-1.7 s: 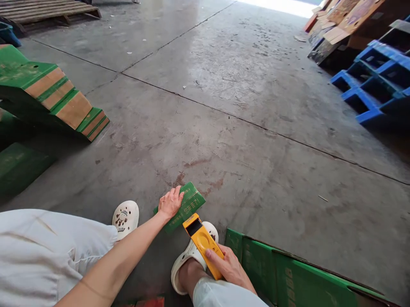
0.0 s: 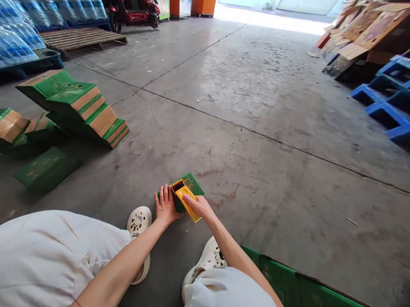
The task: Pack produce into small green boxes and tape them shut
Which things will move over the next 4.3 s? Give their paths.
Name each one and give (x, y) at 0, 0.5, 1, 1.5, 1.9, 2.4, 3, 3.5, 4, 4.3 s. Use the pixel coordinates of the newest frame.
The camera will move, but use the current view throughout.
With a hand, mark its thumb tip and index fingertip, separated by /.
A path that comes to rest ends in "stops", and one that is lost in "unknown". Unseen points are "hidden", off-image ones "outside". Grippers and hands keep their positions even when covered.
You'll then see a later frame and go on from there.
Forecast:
yellow tape dispenser: (187, 200) (207, 236) (199, 218) (181, 184) (187, 190) (205, 224) (218, 236) (207, 227) (213, 226) (219, 221)
small green cardboard box: (184, 193) (182, 191) (182, 190) (174, 172) (179, 176) (191, 201) (186, 197) (188, 195) (191, 199) (193, 202)
left hand: (180, 214)/(171, 188) (176, 211)/(172, 184) (176, 210)/(177, 184) (166, 186)/(164, 164) (169, 191)/(173, 169) (184, 220)/(188, 195) (182, 209)/(181, 184) (184, 215)/(185, 188) (187, 218)/(190, 192) (192, 227)/(197, 199)
right hand: (181, 194)/(183, 205) (207, 238)/(211, 251) (194, 215)/(201, 226) (177, 178)/(181, 189) (184, 186)/(188, 197) (202, 220)/(209, 235) (213, 230)/(221, 246) (200, 214)/(204, 226) (205, 213)/(210, 226) (214, 209)/(220, 225)

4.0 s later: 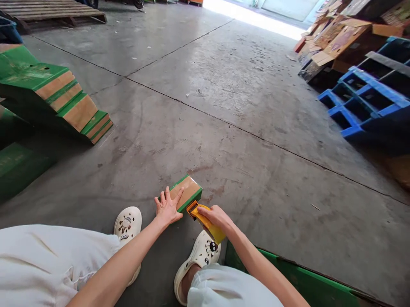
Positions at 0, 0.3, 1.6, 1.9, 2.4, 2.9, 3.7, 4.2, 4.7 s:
yellow tape dispenser: (205, 221) (211, 217) (211, 225) (220, 225) (234, 227) (238, 227) (223, 214) (219, 204) (216, 201)
small green cardboard box: (183, 195) (185, 199) (73, 188) stops
small green cardboard box: hidden outside outside outside (303, 265) (223, 198) (185, 232) (187, 216) (186, 211)
left hand: (179, 215)/(181, 188) (184, 222)/(189, 195) (170, 181)/(174, 171) outside/(407, 292) unknown
right hand: (197, 209)/(203, 221) (207, 205)/(212, 221) (211, 220)/(212, 235) unknown

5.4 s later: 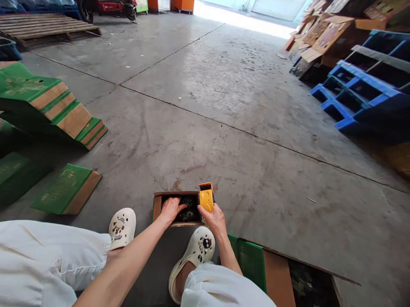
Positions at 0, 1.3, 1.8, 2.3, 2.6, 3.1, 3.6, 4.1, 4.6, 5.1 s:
yellow tape dispenser: (206, 199) (204, 201) (206, 197) (206, 198) (207, 198) (206, 197) (214, 194) (201, 191) (196, 193) (197, 192)
left hand: (185, 205)/(181, 204) (174, 206)/(182, 203) (168, 204)/(157, 191) (163, 192)/(162, 193) (163, 205)/(161, 196) (185, 220)/(191, 200) (191, 225)/(192, 205) (185, 210)/(188, 199) (186, 224)/(182, 196) (185, 223)/(185, 197)
right hand: (200, 205)/(205, 207) (198, 206)/(202, 209) (195, 208)/(205, 205) (196, 208)/(205, 206) (196, 208)/(206, 207) (197, 207)/(205, 207) (204, 203)/(210, 203) (194, 203)/(201, 196) (191, 205)/(196, 196) (191, 205)/(198, 197)

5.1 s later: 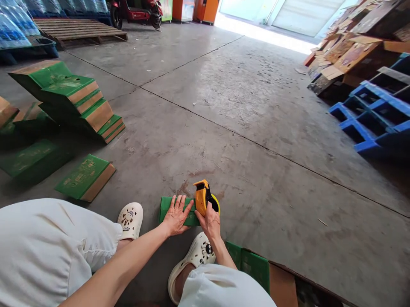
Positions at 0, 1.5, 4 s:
yellow tape dispenser: (205, 198) (216, 207) hidden
left hand: (190, 226)/(192, 201) (191, 228)/(195, 199) (160, 200)/(166, 193)
right hand: (198, 210)/(205, 203) (206, 215)/(210, 211) unknown

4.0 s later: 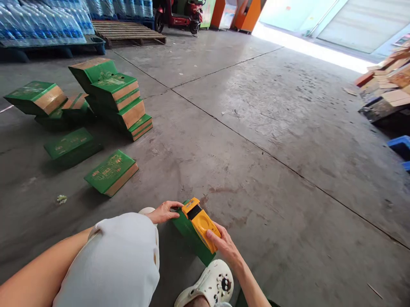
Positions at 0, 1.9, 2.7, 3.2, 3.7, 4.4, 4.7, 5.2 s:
yellow tape dispenser: hidden (202, 233) (203, 232) (203, 234) (207, 238) (212, 243) (215, 250) (213, 248)
left hand: (178, 216)/(185, 208) (168, 189)/(165, 189) (176, 209)/(178, 209) unknown

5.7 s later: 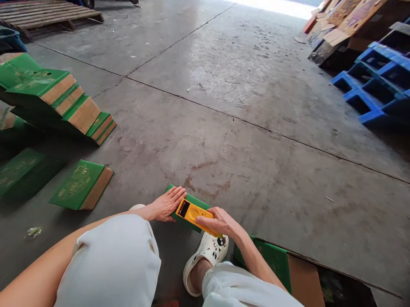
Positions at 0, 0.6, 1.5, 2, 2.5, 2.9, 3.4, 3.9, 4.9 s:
yellow tape dispenser: (199, 217) (223, 233) (202, 218) (224, 235) (201, 216) (198, 214) (212, 212) (214, 208) (205, 204)
small green cardboard box: (188, 208) (186, 208) (164, 198) (163, 198) (163, 199) (164, 198) (167, 198) (169, 192) (175, 186)
left hand: (175, 221)/(187, 194) (173, 220)/(186, 195) (165, 213)/(183, 198) (167, 209)/(183, 202) (168, 212)/(184, 203) (169, 214)/(184, 203) (155, 204)/(164, 183) (161, 206)/(181, 188) (179, 174)/(178, 181)
right hand: (195, 220)/(208, 225) (223, 236)/(233, 245) (200, 221)/(209, 226) (223, 238)/(233, 247) (197, 216)/(204, 216) (193, 215)/(199, 211) (209, 210)/(217, 221) (212, 205)/(219, 217) (212, 205)/(206, 209)

